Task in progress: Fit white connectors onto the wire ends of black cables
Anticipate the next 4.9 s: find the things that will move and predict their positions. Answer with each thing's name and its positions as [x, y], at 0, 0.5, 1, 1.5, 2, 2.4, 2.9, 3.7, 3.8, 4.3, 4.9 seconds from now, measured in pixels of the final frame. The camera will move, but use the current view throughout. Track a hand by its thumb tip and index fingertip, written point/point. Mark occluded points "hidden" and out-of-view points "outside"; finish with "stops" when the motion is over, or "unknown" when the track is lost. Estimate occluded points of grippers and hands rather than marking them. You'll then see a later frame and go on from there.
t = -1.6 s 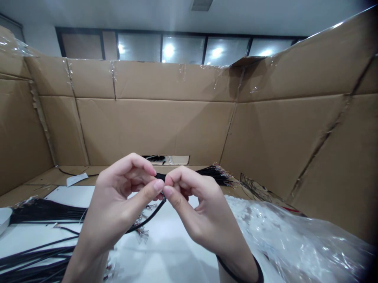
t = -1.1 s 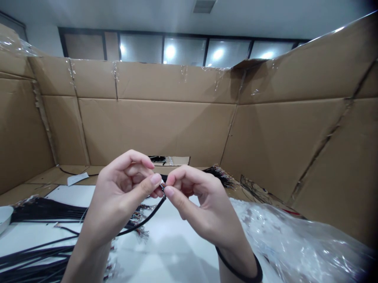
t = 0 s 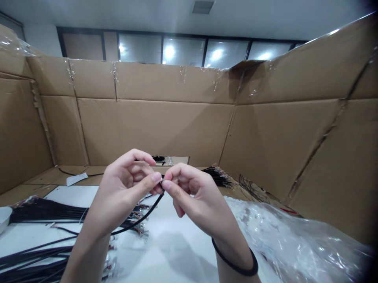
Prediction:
black cable with white connectors: [139, 222] [142, 230] [149, 222] [84, 237] outside outside outside hidden hidden hidden hidden
left hand: [164, 173]/[155, 166] [171, 170]/[166, 169] [182, 180]/[181, 180] [169, 189]/[167, 192] [125, 223]/[125, 229] [89, 240]/[80, 243] [85, 250]/[84, 243] [88, 208]/[86, 201] [90, 210]/[88, 203] [94, 207]/[95, 203] [94, 205]/[97, 198]
right hand: [162, 179]/[165, 187] [171, 187]/[166, 179] [185, 173]/[183, 172] [189, 180]/[189, 179] [154, 213]/[157, 220] [110, 229]/[111, 238] [102, 239]/[102, 246] [119, 216]/[123, 213] [119, 219]/[123, 216] [121, 213]/[124, 206] [132, 217]/[135, 208]

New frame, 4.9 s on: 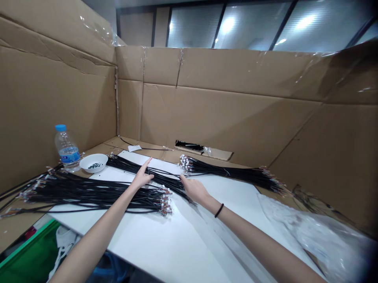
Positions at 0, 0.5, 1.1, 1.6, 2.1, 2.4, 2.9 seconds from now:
black cable with bare wire ends: hidden hidden [152, 172] [165, 175] [192, 177] [213, 176] [185, 190]
left hand: [156, 170]/[155, 166] [158, 172]/[157, 167] [157, 172]/[157, 166] [157, 172]/[157, 166] [155, 171]/[155, 165] [152, 170]/[151, 164] [167, 214]/[166, 217]
right hand: [181, 187]/[182, 182] [188, 193]/[190, 190] [182, 187]/[183, 183] [199, 185]/[201, 191] [242, 193]/[243, 198] [297, 196]/[299, 203] [267, 232]/[261, 239]

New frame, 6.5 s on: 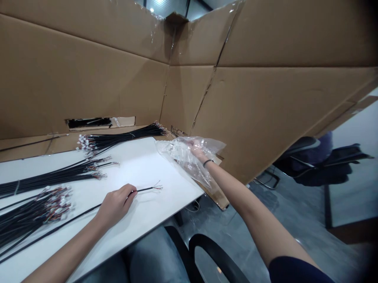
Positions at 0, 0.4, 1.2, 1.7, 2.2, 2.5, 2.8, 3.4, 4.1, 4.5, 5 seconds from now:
black cable with bare wire ends: [74, 219] [69, 224] [58, 238] [73, 213] [56, 215] [48, 223] [50, 229] [62, 221] [68, 215] [66, 216] [64, 218]
left hand: [135, 192]/[135, 194] [132, 189]/[134, 192] [124, 183]/[126, 182] [122, 178]/[120, 190] [108, 189]/[104, 200] [105, 193]/[102, 202] [125, 190]/[127, 188] [127, 186]/[128, 188] [129, 185]/[130, 188] [129, 185]/[129, 188] [128, 182]/[128, 186]

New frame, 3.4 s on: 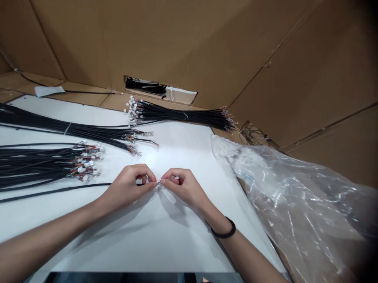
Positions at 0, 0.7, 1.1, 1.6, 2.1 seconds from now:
left hand: [156, 182]/[156, 185] [158, 183]/[159, 186] [158, 181]/[157, 186] [159, 178]/[157, 182] [161, 188]/[160, 185]

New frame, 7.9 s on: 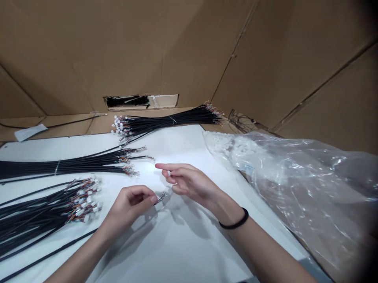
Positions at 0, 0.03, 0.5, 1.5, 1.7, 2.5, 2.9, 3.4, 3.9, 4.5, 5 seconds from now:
black cable with bare wire ends: [68, 245] [71, 243] [84, 233] [58, 253] [60, 252] [78, 234] stops
small white connector: [169, 173] [169, 172] [166, 175] hidden hidden [162, 189] [159, 197] stops
left hand: [159, 196]/[157, 202] [159, 196]/[157, 203] [159, 196]/[156, 205] [162, 204]/[157, 208] [162, 206]/[159, 209] [161, 204]/[156, 196] stops
right hand: [168, 174]/[157, 167] [167, 174]/[157, 166] [166, 177]/[164, 173] [175, 157]/[177, 158] [173, 162]/[175, 161] [162, 187]/[160, 187] [159, 196]/[158, 195] [157, 197]/[159, 196] stops

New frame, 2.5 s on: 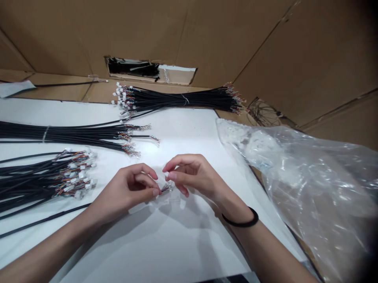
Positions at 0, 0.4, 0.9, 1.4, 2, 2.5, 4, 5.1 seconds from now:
small white connector: [167, 175] [161, 183] [160, 183] [159, 183] [160, 184] stops
left hand: [162, 190]/[157, 181] [162, 189]/[156, 180] [163, 190]/[156, 182] [163, 191]/[156, 183] [163, 190]/[158, 186] [163, 188]/[156, 193] [161, 193]/[152, 195] [160, 191]/[156, 193]
right hand: [166, 174]/[163, 172] [162, 182]/[159, 181] [159, 183]/[160, 182] [159, 183]/[161, 183] [160, 185]/[161, 182] [160, 185]/[161, 184] [160, 189]/[154, 190] [158, 182]/[158, 185]

